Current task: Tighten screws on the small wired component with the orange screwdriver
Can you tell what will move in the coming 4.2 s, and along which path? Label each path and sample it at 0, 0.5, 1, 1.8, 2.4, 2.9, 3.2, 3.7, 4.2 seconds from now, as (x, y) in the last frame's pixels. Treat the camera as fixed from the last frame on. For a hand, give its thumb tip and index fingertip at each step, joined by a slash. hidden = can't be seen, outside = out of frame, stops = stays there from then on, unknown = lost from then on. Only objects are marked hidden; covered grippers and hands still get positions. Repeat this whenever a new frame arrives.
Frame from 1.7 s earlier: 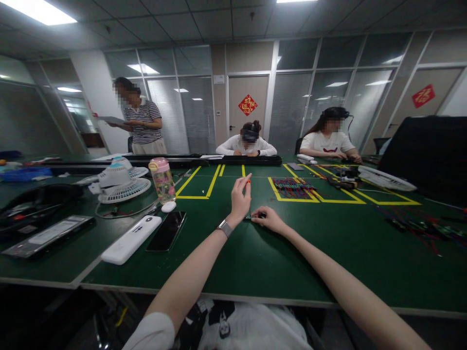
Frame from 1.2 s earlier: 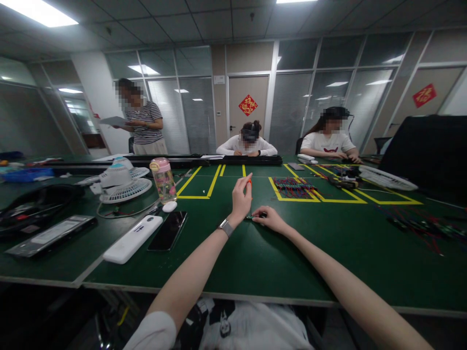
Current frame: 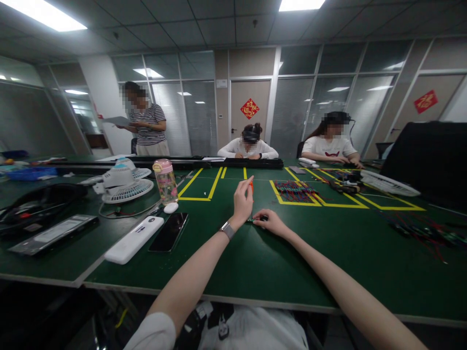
left hand: (249, 186)/(255, 177) (251, 186)/(255, 178) (252, 186)/(256, 179) (251, 186)/(257, 179) (251, 186)/(257, 178) (252, 187)/(256, 178) (257, 188)/(257, 181) (260, 190)/(261, 183) (255, 186)/(260, 179)

